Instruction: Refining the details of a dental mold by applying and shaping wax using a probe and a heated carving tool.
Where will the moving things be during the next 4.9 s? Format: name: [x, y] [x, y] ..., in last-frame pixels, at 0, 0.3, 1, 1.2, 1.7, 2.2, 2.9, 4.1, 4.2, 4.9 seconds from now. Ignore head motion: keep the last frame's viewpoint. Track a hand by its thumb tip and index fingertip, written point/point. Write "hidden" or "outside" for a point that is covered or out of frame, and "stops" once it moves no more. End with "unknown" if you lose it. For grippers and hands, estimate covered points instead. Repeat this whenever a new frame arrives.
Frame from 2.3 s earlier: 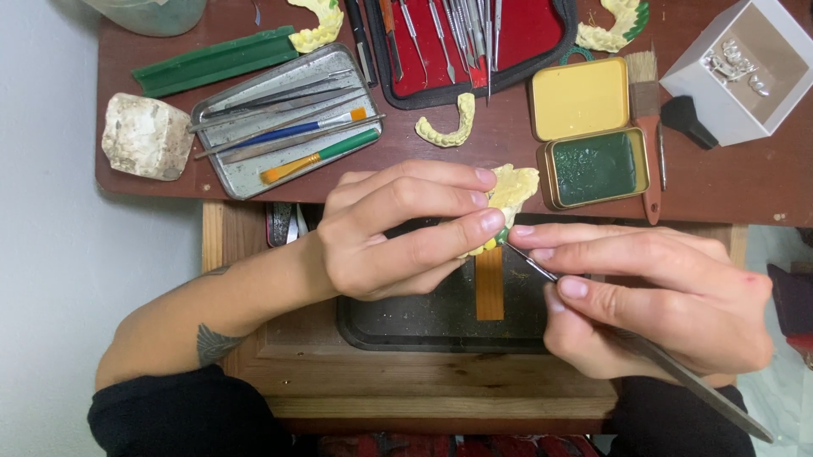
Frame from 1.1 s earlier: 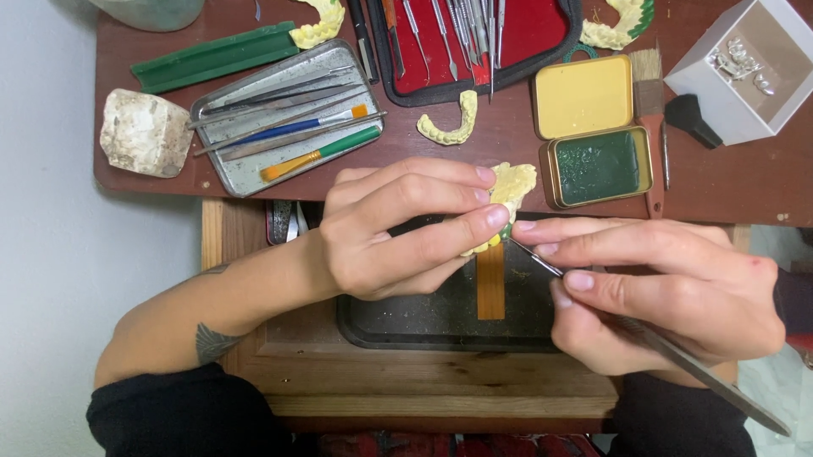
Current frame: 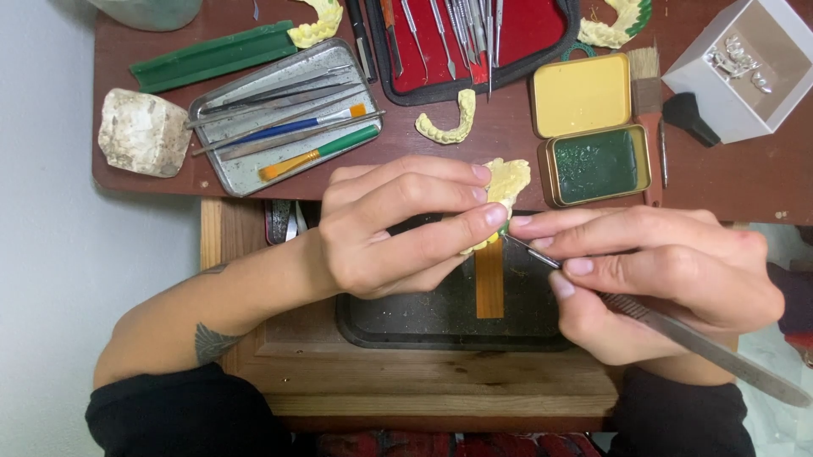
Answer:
yellow dental mold with green wax tooth: [500, 201] [507, 206] [514, 212] [514, 215] [512, 211] stops
flat-handled steel scalpel: [656, 320] [664, 322] [625, 360] [625, 362] [607, 364] [593, 370] [591, 369] [611, 362] [612, 362] [604, 363]
left hand: [488, 216]/[499, 212] [487, 218]/[495, 213] [480, 233]/[485, 222] [488, 250]/[486, 226] [483, 239]/[481, 228] [487, 239]/[484, 228] [484, 235]/[485, 228] [483, 241]/[480, 230] stops
right hand: [551, 258]/[575, 272] [567, 280]/[588, 281] [539, 303]/[555, 292] [540, 304]/[553, 298] [527, 316]/[545, 299] [521, 306]/[534, 299] [532, 306]/[535, 286] [528, 301]/[556, 313] [526, 305]/[553, 311] [528, 306]/[541, 296]

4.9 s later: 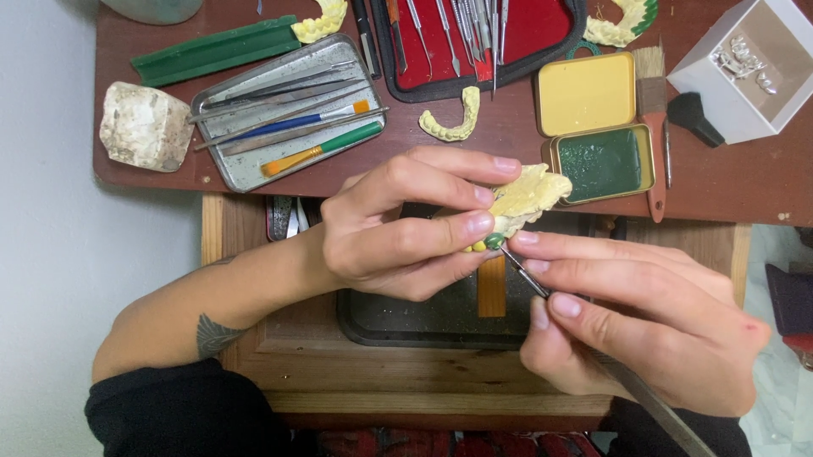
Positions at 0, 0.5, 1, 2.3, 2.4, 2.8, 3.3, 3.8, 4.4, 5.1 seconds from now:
flat-handled steel scalpel: [611, 362] [591, 368] [586, 368] [621, 363] [622, 362] [619, 361] [598, 366] [583, 375] [594, 371] [621, 360]
right hand: [533, 304]/[548, 294] [519, 301]/[535, 296] [513, 310]/[532, 293] [533, 309]/[557, 304] [531, 307]/[555, 302] [526, 307]/[552, 295] [523, 303]/[542, 294] [506, 314]/[527, 288] [544, 311]/[539, 273] [531, 305]/[557, 301]

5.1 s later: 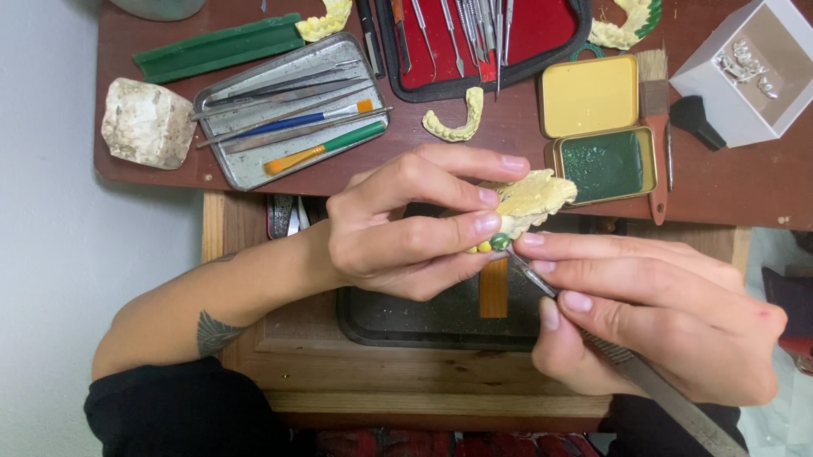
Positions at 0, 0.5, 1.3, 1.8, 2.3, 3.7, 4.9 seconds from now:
yellow dental mold with green wax tooth: [522, 208] [521, 207] [523, 208] [522, 208] [522, 208] [524, 231] [529, 231]
flat-handled steel scalpel: [626, 361] [624, 360] [616, 361] [630, 359] [642, 357] [679, 349] [670, 266]
left hand: [495, 232]/[491, 224] [496, 232]/[492, 224] [497, 232]/[495, 229] [498, 232]/[494, 229] [495, 230]/[495, 226] [512, 256]/[509, 221] [506, 242]/[513, 227]
right hand: [536, 305]/[563, 301] [537, 311]/[554, 295] [532, 300]/[552, 297] [543, 320]/[563, 292] [545, 301]/[553, 287] [607, 306]/[640, 308] [545, 253]/[628, 274]

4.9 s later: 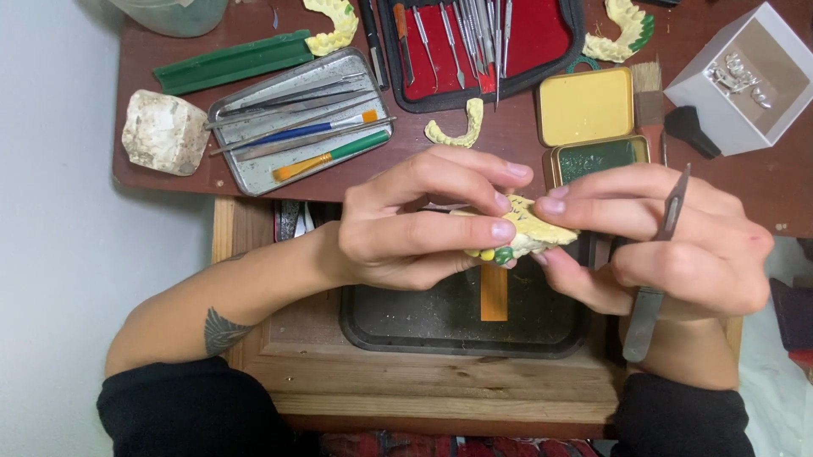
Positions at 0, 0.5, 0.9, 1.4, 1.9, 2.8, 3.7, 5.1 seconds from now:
yellow dental mold with green wax tooth: [523, 231] [514, 221] [518, 210] [507, 232] [505, 244] [483, 275] [479, 274] [477, 261]
flat-handled steel scalpel: [657, 263] [632, 298] [612, 282] [691, 319] [657, 325] [613, 338] [612, 341] [676, 266]
left hand: [502, 241]/[507, 226] [490, 245]/[490, 233] [513, 258]/[495, 227] [515, 262]/[506, 224] [515, 272]/[509, 230] [492, 263]/[512, 252] [511, 279]/[509, 252] [526, 279]/[507, 234]
right hand: [540, 252]/[618, 272] [481, 288]/[581, 293] [497, 284]/[566, 287] [692, 334]/[635, 302] [580, 288]/[625, 284] [548, 303]/[576, 300] [551, 306]/[578, 307] [608, 232]/[642, 230]

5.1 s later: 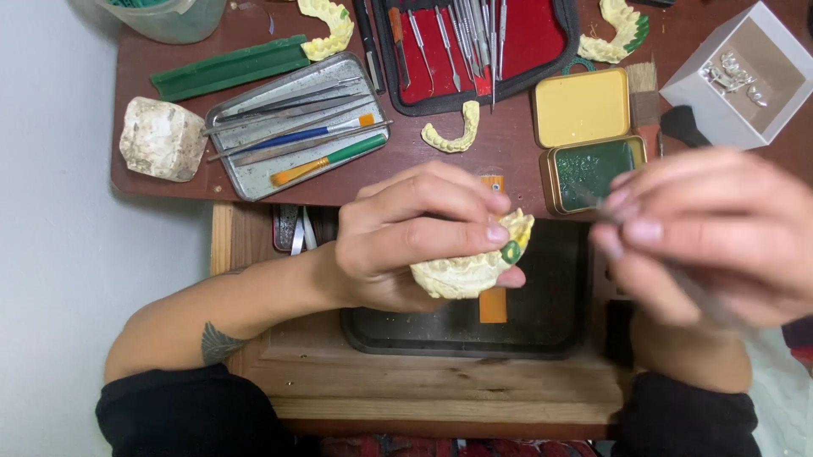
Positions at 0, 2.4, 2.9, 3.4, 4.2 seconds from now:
yellow dental mold with green wax tooth: [473, 264] [487, 299] [468, 249] [481, 223] [508, 226]
flat-handled steel scalpel: [671, 267] [590, 120] stops
green and blue soldering iron: hidden hidden [787, 300] [770, 271] [722, 189]
left hand: [521, 282]/[502, 237] [508, 270]/[519, 276] [517, 280]/[504, 227] [520, 258]/[519, 211] [521, 241]/[534, 217]

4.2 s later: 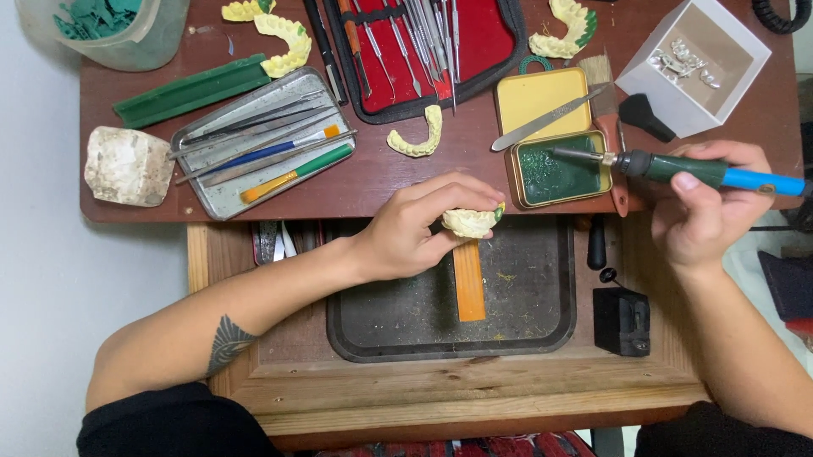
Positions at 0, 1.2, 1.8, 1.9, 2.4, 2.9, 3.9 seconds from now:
green and blue soldering iron: [680, 169] [679, 175] [638, 209] [638, 209] [631, 208] stops
right hand: [683, 177]/[700, 158] [681, 184]/[703, 164] [638, 230]/[647, 196] [636, 230]/[645, 196] [630, 227]/[636, 195] stops

